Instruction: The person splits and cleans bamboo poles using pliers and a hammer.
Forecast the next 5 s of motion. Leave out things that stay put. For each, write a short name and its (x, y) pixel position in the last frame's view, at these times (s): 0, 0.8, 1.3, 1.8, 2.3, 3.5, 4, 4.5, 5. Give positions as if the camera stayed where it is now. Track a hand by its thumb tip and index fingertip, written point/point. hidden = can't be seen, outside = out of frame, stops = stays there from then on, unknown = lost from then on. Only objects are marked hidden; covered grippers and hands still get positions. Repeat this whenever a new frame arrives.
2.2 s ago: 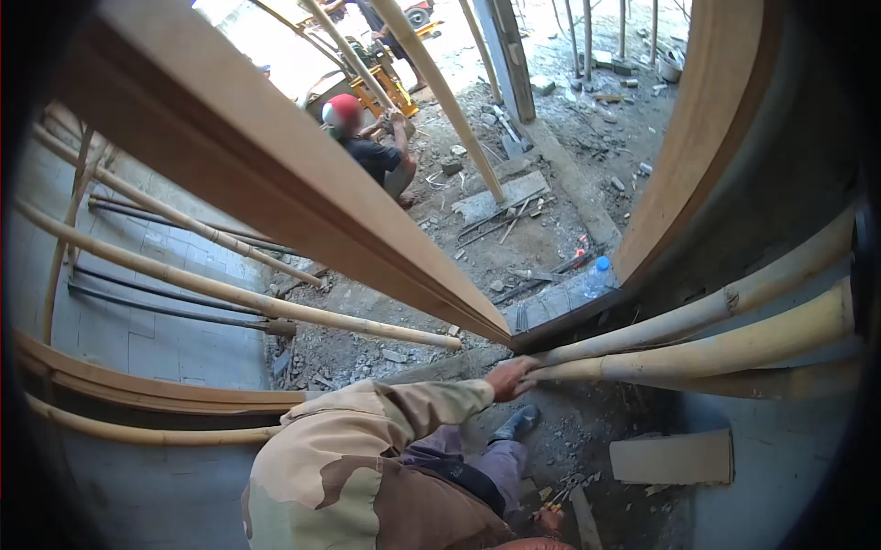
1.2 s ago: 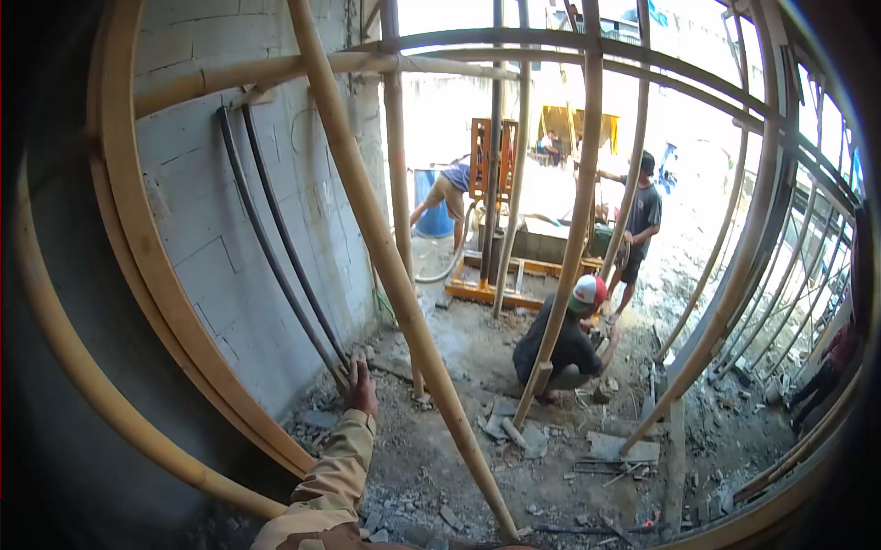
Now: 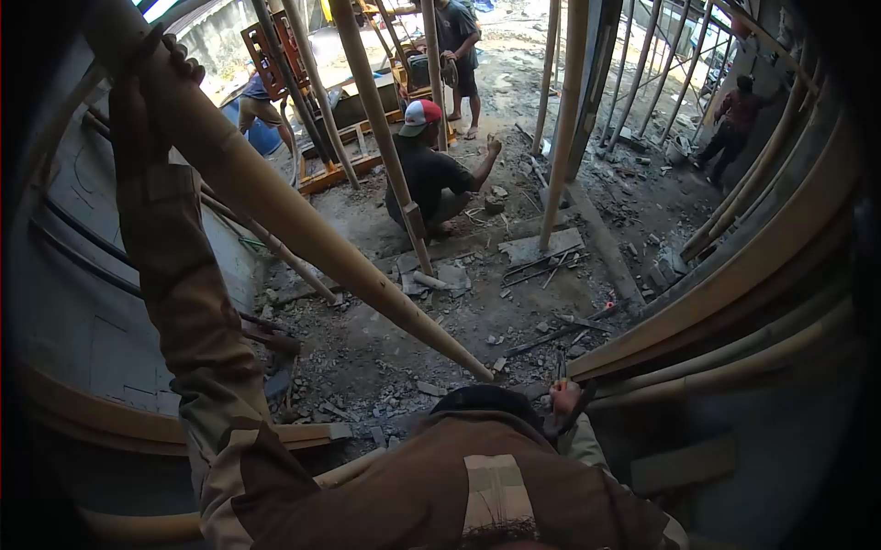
split bamboo pole: (275, 213) (248, 242) (307, 191) (453, 128) (554, 84) (478, 231) (418, 242) (501, 256) (482, 272)
pliers with red and yellow handles: (560, 374) (566, 378) (584, 321) (605, 288) (627, 225) hidden hidden hidden hidden
left hand: (159, 36)/(172, 39) (189, 23)/(205, 29) outside outside outside (648, 133)/(638, 126) (545, 153)/(529, 140) (482, 118)/(474, 128) (470, 110)/(461, 120)
right hand: (554, 392)/(557, 386) (557, 388)/(559, 388) (577, 340)/(577, 344) (598, 306)/(599, 306) (617, 232)/(617, 234) (652, 150)/(644, 152) (644, 143)/(638, 150) (644, 170)/(640, 176) (644, 179)/(643, 185)

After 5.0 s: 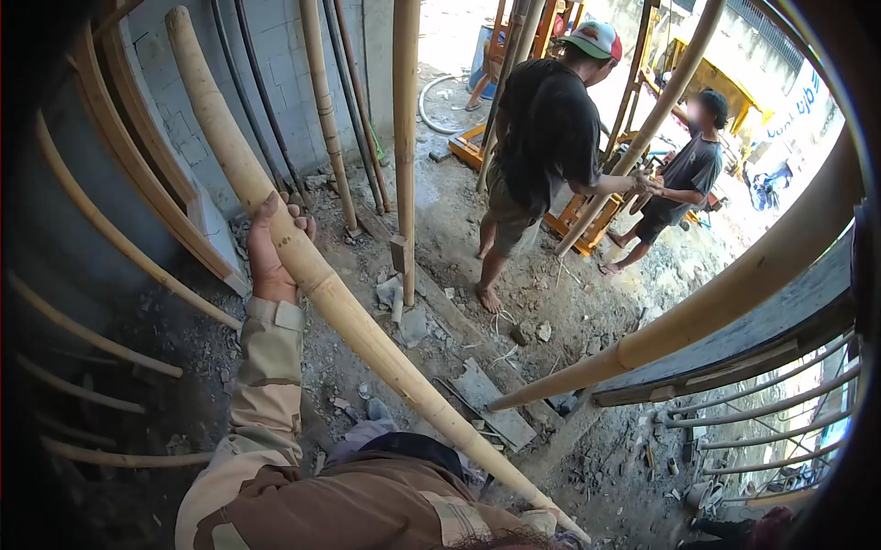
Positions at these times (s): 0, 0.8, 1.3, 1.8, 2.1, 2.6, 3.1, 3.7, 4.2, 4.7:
split bamboo pole: (374, 346) (395, 357) (321, 279) (287, 246) (301, 224) (227, 236) (155, 275) (135, 334) (105, 316) (94, 319)
pliers with red and yellow handles: hidden (586, 426) (397, 262) (329, 256) (339, 250) (302, 294) (192, 339) (151, 382) (91, 308) (93, 295)
left hand: (271, 199)/(283, 201) (309, 222)/(303, 230) (307, 229)/(297, 235) (297, 247)/(296, 254) (273, 255)/(297, 260) (169, 171)/(193, 158) (120, 215)/(140, 202) (93, 255)/(110, 247) (92, 278)/(102, 268) (100, 272)/(101, 272)
right hand: (588, 503)/(580, 505) (596, 463)/(604, 445) (390, 296)/(384, 253) (316, 283)/(334, 279) (337, 272)/(345, 269) (297, 315)/(304, 310) (183, 345)/(185, 341) (143, 395)/(147, 391) (87, 328)/(93, 311) (89, 314)/(91, 305)

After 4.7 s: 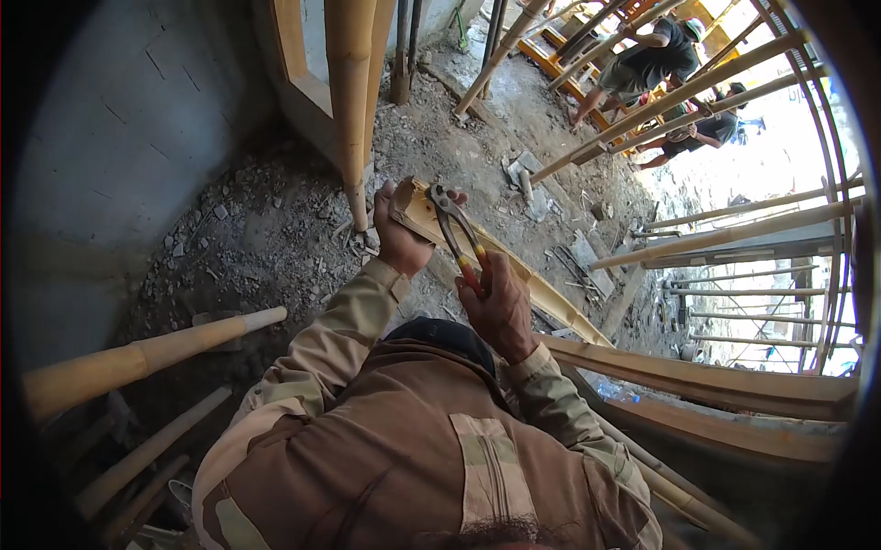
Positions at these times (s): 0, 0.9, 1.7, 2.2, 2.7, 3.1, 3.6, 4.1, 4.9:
split bamboo pole: (523, 279) (519, 269) (517, 268) (530, 270) (537, 276) (540, 276) (548, 279) stops
pliers with red and yellow handles: (458, 236) (456, 242) (604, 357) (564, 322) (620, 347) (581, 341) (636, 373) (602, 372) (597, 292)
left hand: (391, 183)/(438, 181) (399, 186)/(442, 186) (408, 189)/(455, 186) (421, 186)/(464, 184) (410, 183)/(459, 188) (419, 186)/(466, 188) (433, 184)/(478, 189) (432, 191)/(478, 196) (450, 200)/(488, 208)
right hand: (464, 282)/(483, 258) (469, 284)/(485, 264) (500, 301)/(534, 293) (506, 305)/(530, 303) (545, 314)/(582, 297) (516, 314)/(550, 301) (556, 313)/(588, 308) (541, 319)/(561, 309) (570, 307)/(575, 300)

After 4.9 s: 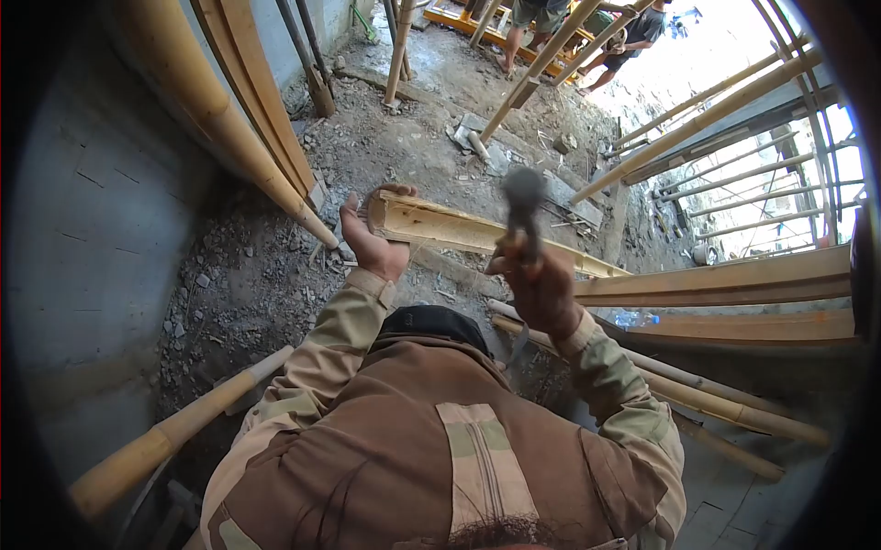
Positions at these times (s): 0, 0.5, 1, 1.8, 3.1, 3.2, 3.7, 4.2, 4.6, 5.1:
split bamboo pole: (489, 236) (500, 235) (523, 232) (517, 237) (521, 236) (515, 233) (514, 235) (513, 237) (517, 235) (523, 237)
pliers with red and yellow handles: (524, 231) (550, 238) (501, 236) (478, 239) (486, 236) (480, 234) (475, 234) (471, 241) (479, 237) (483, 235)
left hand: (354, 195)/(394, 188) (350, 199)/(389, 185) (359, 191)/(409, 177) (364, 195)/(409, 181) (366, 198)/(401, 183) (356, 196)/(393, 181) (355, 191)/(392, 176) (356, 200)/(392, 186) (356, 199)/(395, 187) (365, 195)/(401, 188)
right hand: (497, 258)/(503, 249) (533, 256)/(536, 243) (517, 269)/(519, 260) (510, 255)/(519, 256) (523, 249)/(530, 249) (514, 249)/(522, 249) (505, 257)/(517, 258) (504, 263)/(512, 262) (509, 261)/(513, 258) (517, 251)/(519, 248)

